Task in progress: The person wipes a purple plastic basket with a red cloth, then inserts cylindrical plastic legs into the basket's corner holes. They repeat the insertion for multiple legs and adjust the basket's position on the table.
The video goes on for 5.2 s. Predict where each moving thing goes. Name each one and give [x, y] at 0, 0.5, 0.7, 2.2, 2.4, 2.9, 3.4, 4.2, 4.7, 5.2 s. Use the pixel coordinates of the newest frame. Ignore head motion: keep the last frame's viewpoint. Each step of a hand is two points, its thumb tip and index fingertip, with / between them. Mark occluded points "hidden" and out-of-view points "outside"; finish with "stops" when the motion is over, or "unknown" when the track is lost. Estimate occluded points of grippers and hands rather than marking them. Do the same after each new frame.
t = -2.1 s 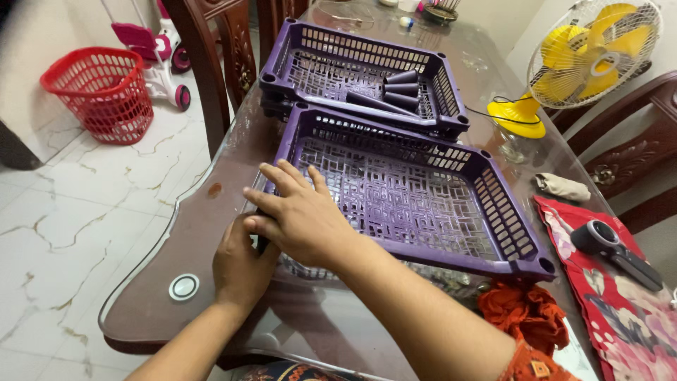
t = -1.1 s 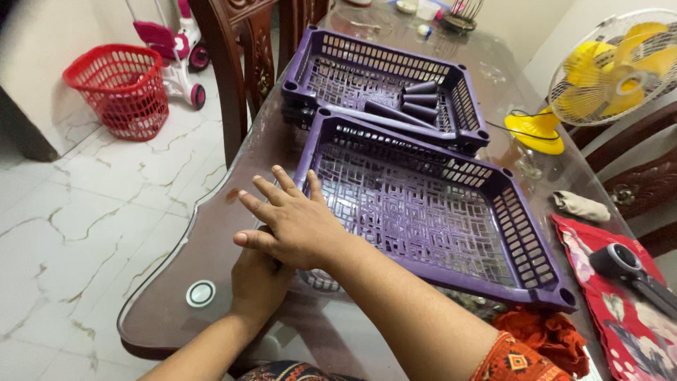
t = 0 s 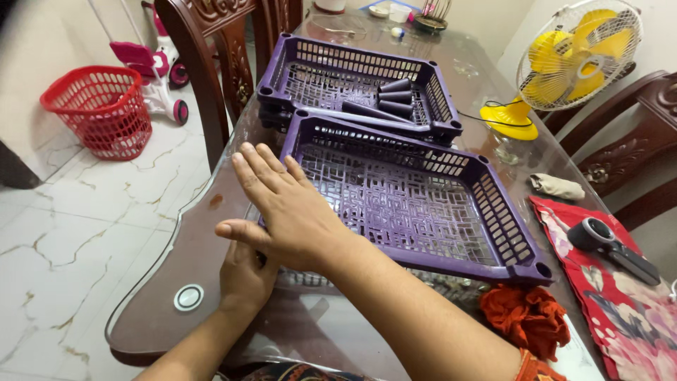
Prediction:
purple plastic basket: [400, 208] [390, 204] [383, 202] stops
short purple plastic leg: [396, 108] [396, 108] [396, 108] [396, 108] [396, 108] [396, 108] [388, 113] [378, 112] [367, 167] [366, 181]
left hand: [283, 246]/[266, 234] [278, 246]/[258, 230] [263, 253]/[250, 224] [363, 144]/[368, 107] [361, 145]/[358, 107] [355, 150]/[354, 122] stops
right hand: [230, 234]/[247, 162] [277, 246]/[294, 183] [309, 223]/[331, 176] [369, 138]/[384, 109] [365, 139]/[378, 113] [375, 120]/[381, 129] [394, 122]/[393, 119] [397, 122]/[392, 110] [385, 167]/[378, 159] [383, 176]/[375, 163]

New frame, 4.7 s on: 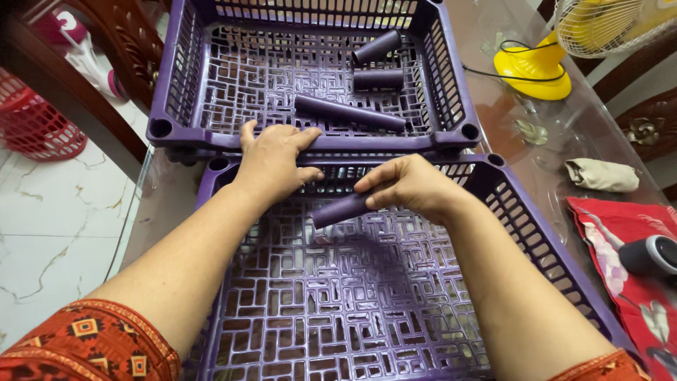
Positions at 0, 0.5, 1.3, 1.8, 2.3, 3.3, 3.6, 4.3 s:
short purple plastic leg: [343, 211] [344, 226] stops
long purple plastic tube: [350, 113] [350, 113] [350, 113] [343, 105] [407, 56] [412, 65] [393, 81] hidden
right hand: [370, 207]/[359, 192] [369, 217]/[356, 191] [367, 118]/[375, 70] [363, 123]/[377, 92] [425, 93]/[426, 89] [430, 95]/[427, 73] [404, 106]/[419, 66] [365, 100]/[364, 63]

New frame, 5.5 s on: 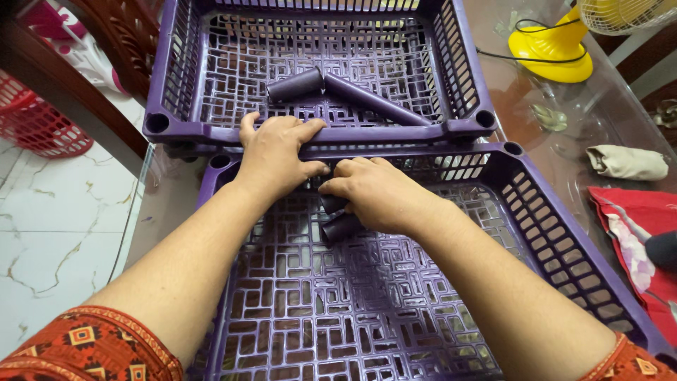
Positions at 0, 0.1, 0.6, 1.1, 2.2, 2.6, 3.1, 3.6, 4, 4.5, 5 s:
short purple plastic leg: [335, 201] [335, 202] [355, 224] stops
short purple plastic leg: [295, 86] [295, 86] [295, 86] [295, 86] [293, 100] [341, 60] [495, 256] outside outside outside hidden
left hand: [324, 170]/[322, 128] [323, 170]/[321, 128] [322, 172]/[320, 127] [323, 176]/[318, 131] [323, 176]/[320, 128] [324, 176]/[324, 126] [331, 185]/[323, 119] [426, 256]/[443, 197] [462, 305]/[482, 254] [561, 311]/[540, 258] outside
right hand: [348, 209]/[323, 191] [347, 210]/[323, 191] [315, 126]/[304, 88] [327, 107]/[304, 64] [324, 116]/[324, 87] [357, 91]/[362, 53] [471, 266]/[463, 227] [542, 344]/[552, 279] outside/[633, 355] outside outside

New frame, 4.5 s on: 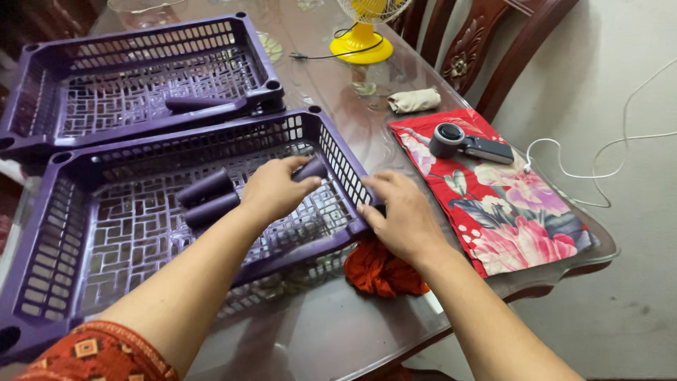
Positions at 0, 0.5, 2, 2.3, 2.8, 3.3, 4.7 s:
purple plastic basket: [201, 222] [201, 222] [202, 217] [198, 221] [202, 225] [199, 219] [196, 238]
short purple plastic leg: [309, 171] [368, 166] [423, 222] [388, 237] [381, 179] [361, 165] [341, 159]
left hand: [316, 187]/[307, 164] [375, 185]/[361, 158] [350, 239]/[356, 216] [345, 243]/[351, 215] [343, 270]/[341, 244] [322, 176]/[323, 161] [320, 177]/[334, 162]
right hand: [362, 209]/[365, 181] [380, 183]/[379, 149] [409, 218]/[414, 226] [379, 238]/[393, 235] [373, 198]/[388, 182] [354, 180]/[364, 165] [337, 176]/[342, 159]

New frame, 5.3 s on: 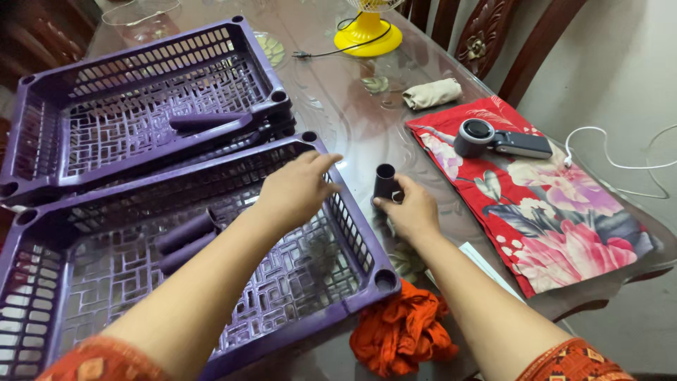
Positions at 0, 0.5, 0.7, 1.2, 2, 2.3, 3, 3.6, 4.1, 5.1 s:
purple plastic basket: [201, 262] [199, 284] [199, 289] [200, 284] [201, 284] [200, 284] [187, 292] [209, 280] [205, 276] [205, 276]
short purple plastic leg: [384, 184] [407, 208] [405, 220] [392, 233] [389, 236] [389, 240] [379, 267] stops
left hand: [339, 191]/[339, 159] [365, 281]/[347, 271] [360, 249]/[348, 232] [367, 243]/[352, 230] [371, 251]/[360, 232] [372, 253]/[360, 238] [356, 278]/[341, 238] [292, 333]/[277, 283] [264, 340]/[268, 304] [249, 339]/[267, 304]
right hand: [376, 201]/[389, 180] [395, 222]/[410, 199] [392, 232]/[403, 208] [385, 248]/[388, 223] [384, 253]/[389, 222] [384, 254]/[388, 223] [381, 284]/[389, 272] [364, 170]/[381, 140] [327, 192]/[359, 157] [324, 167]/[357, 111]

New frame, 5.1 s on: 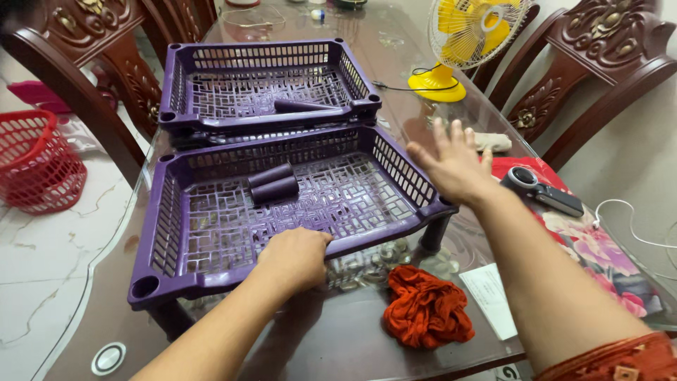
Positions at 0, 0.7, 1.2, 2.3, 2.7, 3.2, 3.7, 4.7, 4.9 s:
purple plastic basket: [291, 210] [290, 211] [294, 210] [296, 213] [296, 214] [299, 213] [306, 213] [322, 213] [339, 215]
crumpled red cloth: [426, 308] [426, 308] [426, 308] [426, 308] [413, 305] [425, 335] stops
left hand: [313, 268]/[329, 250] [312, 265]/[321, 249] [312, 262]/[322, 251] [314, 265]/[325, 252] [315, 267]/[327, 252] [322, 270]/[332, 252] [239, 204]/[222, 161] [215, 240]/[204, 206] [261, 258]/[244, 225]
right hand: [409, 154]/[439, 123] [394, 190]/[412, 152] [401, 177]/[423, 135] [393, 207]/[409, 180] [399, 320]/[407, 273] [402, 243]/[404, 219] [365, 269]/[388, 212] [448, 253]/[439, 236] [393, 210]/[390, 189]

